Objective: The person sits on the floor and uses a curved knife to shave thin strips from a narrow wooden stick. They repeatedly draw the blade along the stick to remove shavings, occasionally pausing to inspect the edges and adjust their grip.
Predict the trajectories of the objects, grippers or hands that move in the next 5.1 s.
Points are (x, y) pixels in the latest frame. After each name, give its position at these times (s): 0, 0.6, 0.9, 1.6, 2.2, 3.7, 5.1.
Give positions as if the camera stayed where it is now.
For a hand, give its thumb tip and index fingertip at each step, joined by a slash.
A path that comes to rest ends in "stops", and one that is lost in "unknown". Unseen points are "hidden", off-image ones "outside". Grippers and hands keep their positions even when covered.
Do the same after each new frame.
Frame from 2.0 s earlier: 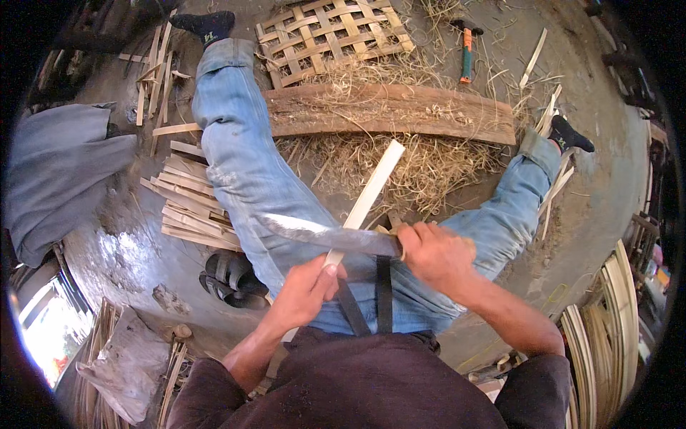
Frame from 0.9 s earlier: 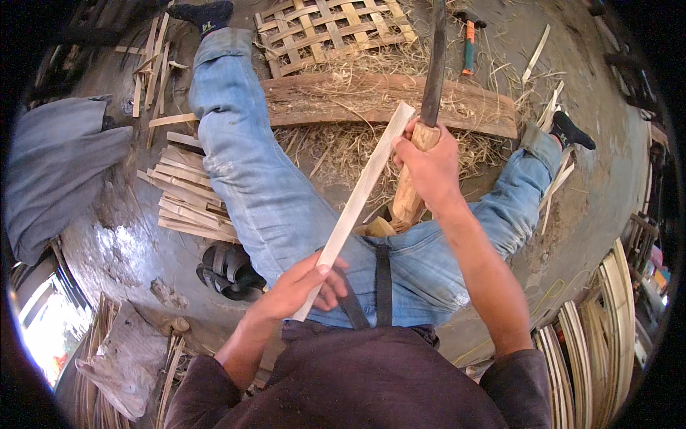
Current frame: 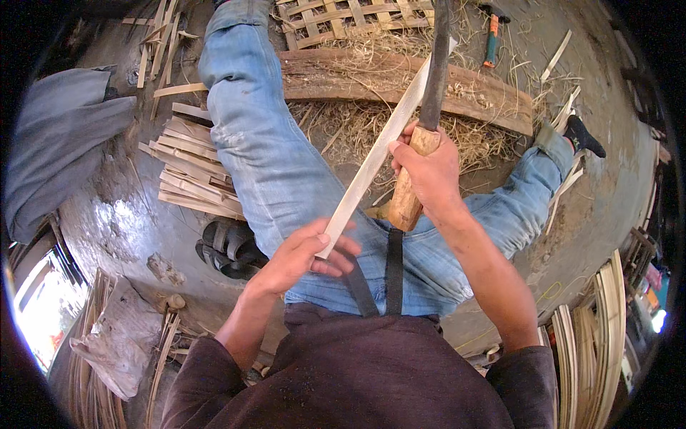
curved knife with wooden handle: (431, 109) (390, 193) (445, 140) (400, 192) (430, 131) (479, 151) (364, 205)
pale flat bamboo strip: (381, 150) (372, 165) (378, 184) (360, 196) (357, 232) (339, 237) (340, 238)
left hand: (329, 226)/(348, 225) (326, 229)/(335, 249) (324, 255)/(330, 272) (334, 236)/(339, 262) (351, 234)/(363, 250) (341, 229)/(346, 252) (344, 231)/(351, 249)
right hand: (390, 143)/(402, 133) (426, 220)/(432, 202) (419, 177)/(426, 170) (425, 229)/(434, 210) (389, 167)/(396, 158) (478, 183)/(480, 175) (405, 230)/(412, 213)

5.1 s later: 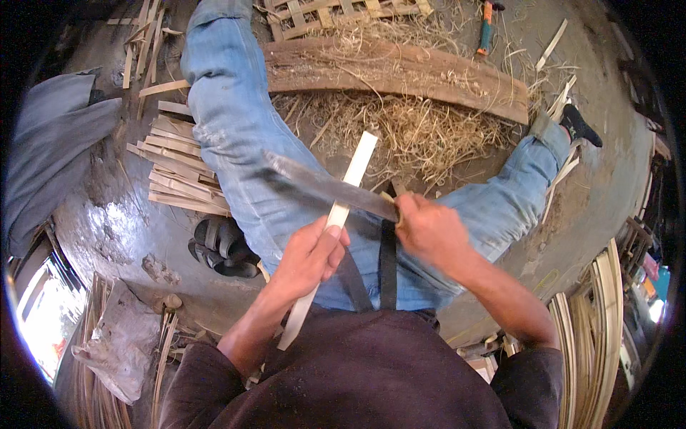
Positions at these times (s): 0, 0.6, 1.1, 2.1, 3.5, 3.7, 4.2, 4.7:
curved knife with wooden handle: (356, 198) (357, 203) (416, 138) (398, 184) (368, 203) (367, 196) (385, 174) (416, 153)
pale flat bamboo strip: (331, 234) (341, 238) (351, 249) (340, 248) (341, 247) (342, 243) (341, 252) (345, 250)
left hand: (335, 226)/(344, 244) (346, 230)/(353, 248) (354, 247)/(366, 257) (349, 226)/(358, 244) (352, 224)/(360, 241) (353, 220)/(360, 237) (354, 228)/(361, 244) (354, 228)/(364, 241)
right hand: (399, 224)/(405, 205) (409, 225)/(414, 211) (384, 179)/(391, 170) (431, 196)/(437, 188) (417, 235)/(423, 219) (414, 231)/(419, 215) (429, 210)/(437, 202) (436, 210)/(442, 192)

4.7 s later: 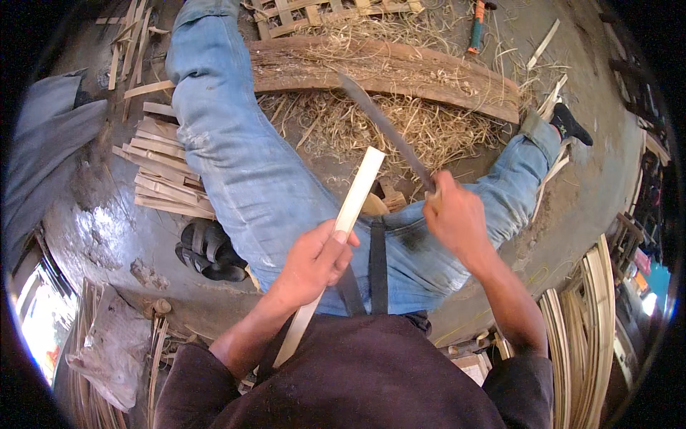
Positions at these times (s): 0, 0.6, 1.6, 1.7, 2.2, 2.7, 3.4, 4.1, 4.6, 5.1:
curved knife with wooden handle: (405, 150) (283, 277) (363, 183) (347, 189) (406, 126) (318, 214) (326, 193) (343, 155) (346, 201) (407, 152)
pale flat bamboo strip: (333, 250) (321, 249) (312, 236) (309, 240) (327, 258) (295, 258) (290, 244) (311, 247) (321, 244) (333, 254)
left hand: (342, 228)/(353, 241) (321, 263)/(333, 246) (316, 243)/(330, 233) (313, 245)/(329, 236) (328, 264)/(348, 253) (311, 237)/(329, 241) (305, 224)/(318, 233) (326, 233)/(348, 231) (334, 225)/(351, 231) (350, 233)/(366, 236)
right hand: (426, 208)/(432, 189) (330, 283)/(341, 272) (406, 219)/(413, 204) (397, 218)/(406, 202) (369, 163)/(378, 151) (369, 243)/(375, 222) (377, 211)/(382, 199) (391, 204)/(399, 190) (391, 217)/(395, 205) (378, 192)/(385, 181)

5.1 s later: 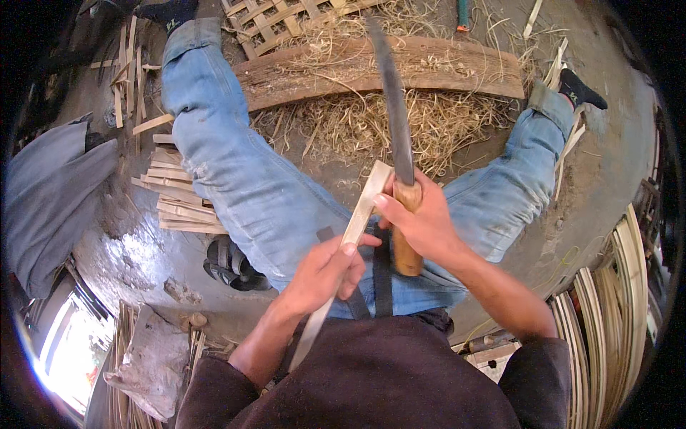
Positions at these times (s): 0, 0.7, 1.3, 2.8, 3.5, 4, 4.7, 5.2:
curved knife with wooden handle: (402, 152) (376, 167) (400, 153) (398, 159) (349, 186) (393, 151) (387, 190) (364, 233)
pale flat bamboo strip: (340, 263) (327, 245) (328, 241) (328, 262) (328, 271) (324, 269) (328, 254) (330, 256)
left hand: (353, 241)/(372, 241) (329, 245)/(343, 232) (327, 237)/(349, 241) (339, 237)/(355, 248) (345, 228)/(362, 234) (341, 226)/(360, 232) (329, 249)/(342, 255) (330, 255)/(342, 261)
right hand: (376, 198)/(385, 184) (432, 192)/(432, 179) (425, 202)/(433, 183) (434, 203)/(441, 190) (385, 225)/(397, 205) (424, 200)/(428, 185) (423, 227)/(431, 210) (423, 233)/(427, 217)

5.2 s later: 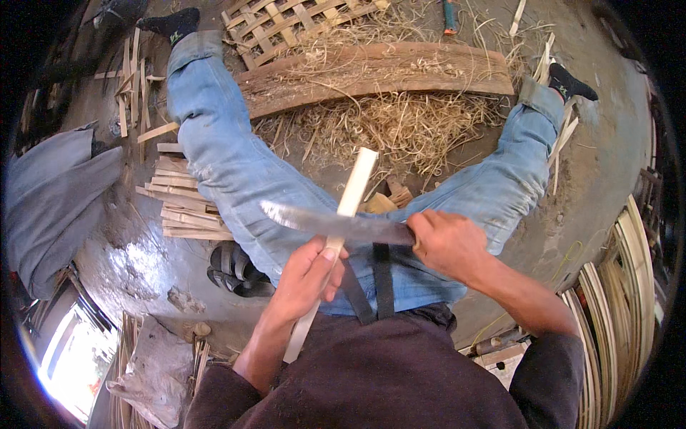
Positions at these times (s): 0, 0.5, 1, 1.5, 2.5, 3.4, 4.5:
curved knife with wooden handle: (364, 230) (452, 150) (619, 171) (497, 108) (472, 103) (466, 98) (458, 97)
pale flat bamboo strip: (331, 250) (396, 187) (584, 183) hidden hidden hidden hidden
tan flat bamboo strip: (160, 131) (160, 131) (160, 131) (160, 131) (156, 135) (99, 87) (281, 47)
left hand: (332, 248)/(344, 256) (401, 195)/(394, 159) (323, 145)/(328, 136) (310, 147)/(310, 135) (146, 138)/(143, 137) (78, 102)/(102, 69) (240, 9)/outside
right hand: (422, 227)/(425, 211) (409, 181)/(423, 167) (600, 172)/(604, 172) (479, 112)/(479, 114) (452, 124)/(457, 118) (448, 124)/(456, 116) (447, 120)/(453, 115)

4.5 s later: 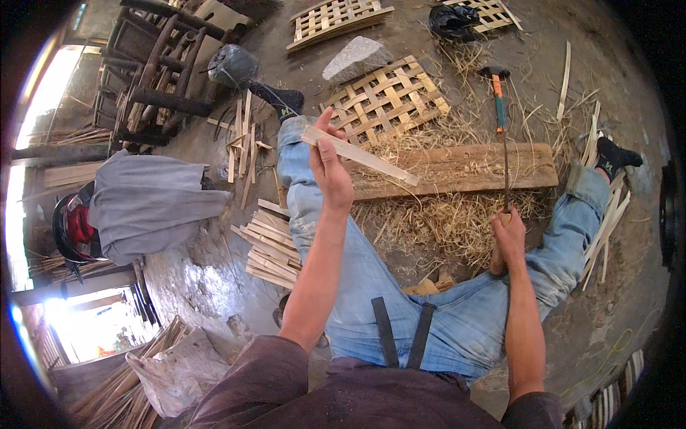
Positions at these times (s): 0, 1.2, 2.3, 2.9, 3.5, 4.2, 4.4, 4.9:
curved knife with wooden handle: (506, 195) (460, 190) (414, 202) (421, 219) (409, 210) (418, 223) (433, 226) (436, 223)
tan flat bamboo strip: (359, 156) (387, 161) (383, 156) (380, 160) (385, 163) (375, 171) (367, 168) (349, 175)
left hand: (325, 137)/(325, 114) (371, 156)/(362, 154) (370, 155)/(359, 154) (362, 155)/(354, 155) (361, 158)/(356, 153) (353, 162)/(347, 157) (342, 162)/(335, 154) (319, 171)/(317, 165)
right hand: (494, 218)/(501, 212) (453, 241)/(471, 223) (416, 261)/(433, 237) (424, 265)/(438, 252) (419, 267)/(433, 251) (427, 267)/(439, 257) (430, 253)/(442, 245) (434, 248)/(450, 241)

